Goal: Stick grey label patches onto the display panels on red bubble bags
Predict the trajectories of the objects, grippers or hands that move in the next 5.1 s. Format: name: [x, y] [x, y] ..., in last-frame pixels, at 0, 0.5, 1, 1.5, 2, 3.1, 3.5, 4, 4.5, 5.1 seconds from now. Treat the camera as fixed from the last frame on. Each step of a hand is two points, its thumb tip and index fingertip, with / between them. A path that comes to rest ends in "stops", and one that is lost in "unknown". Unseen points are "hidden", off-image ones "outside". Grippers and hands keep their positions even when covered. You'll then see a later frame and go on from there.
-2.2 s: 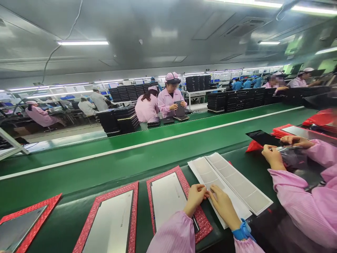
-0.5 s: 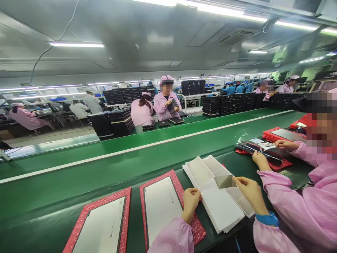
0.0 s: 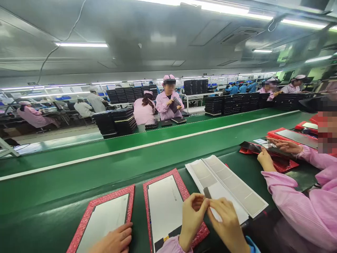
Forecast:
grey label patch: [207, 194] [183, 223] [181, 231] [180, 232] [181, 232] [181, 232] [181, 233] [180, 234] stops
left hand: [207, 200]/[205, 199] [181, 223]/[180, 222] [177, 235]/[172, 222] [175, 237]/[170, 220] [175, 241]/[170, 221] [174, 244]/[171, 219] [175, 245]/[171, 219] [176, 250]/[179, 228] outside/[173, 235] outside/[160, 235]
right hand: [211, 206]/[207, 203] [193, 211]/[195, 205] [192, 223]/[195, 216] [192, 225]/[194, 222] [191, 225]/[194, 225] [192, 225]/[195, 226] [191, 224]/[194, 227] [189, 239]/[182, 228] outside/[192, 220] outside/[176, 231]

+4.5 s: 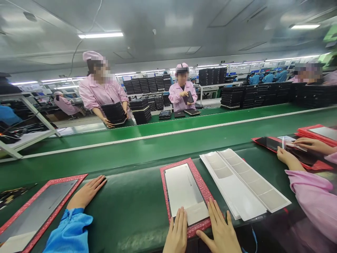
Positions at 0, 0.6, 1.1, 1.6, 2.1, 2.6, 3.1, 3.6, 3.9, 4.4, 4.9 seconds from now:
display panel on red bubble bag: [185, 195] [185, 195] [181, 196] [136, 181] [136, 181] hidden hidden hidden hidden hidden hidden
left hand: [181, 231]/[188, 213] [182, 233]/[177, 211] unknown
right hand: [201, 230]/[207, 203] [194, 231]/[193, 209] [195, 194]/[194, 181] [161, 182]/[161, 179] [187, 147]/[180, 149] [184, 144]/[178, 144] [183, 144]/[177, 143] [180, 145]/[176, 145] stops

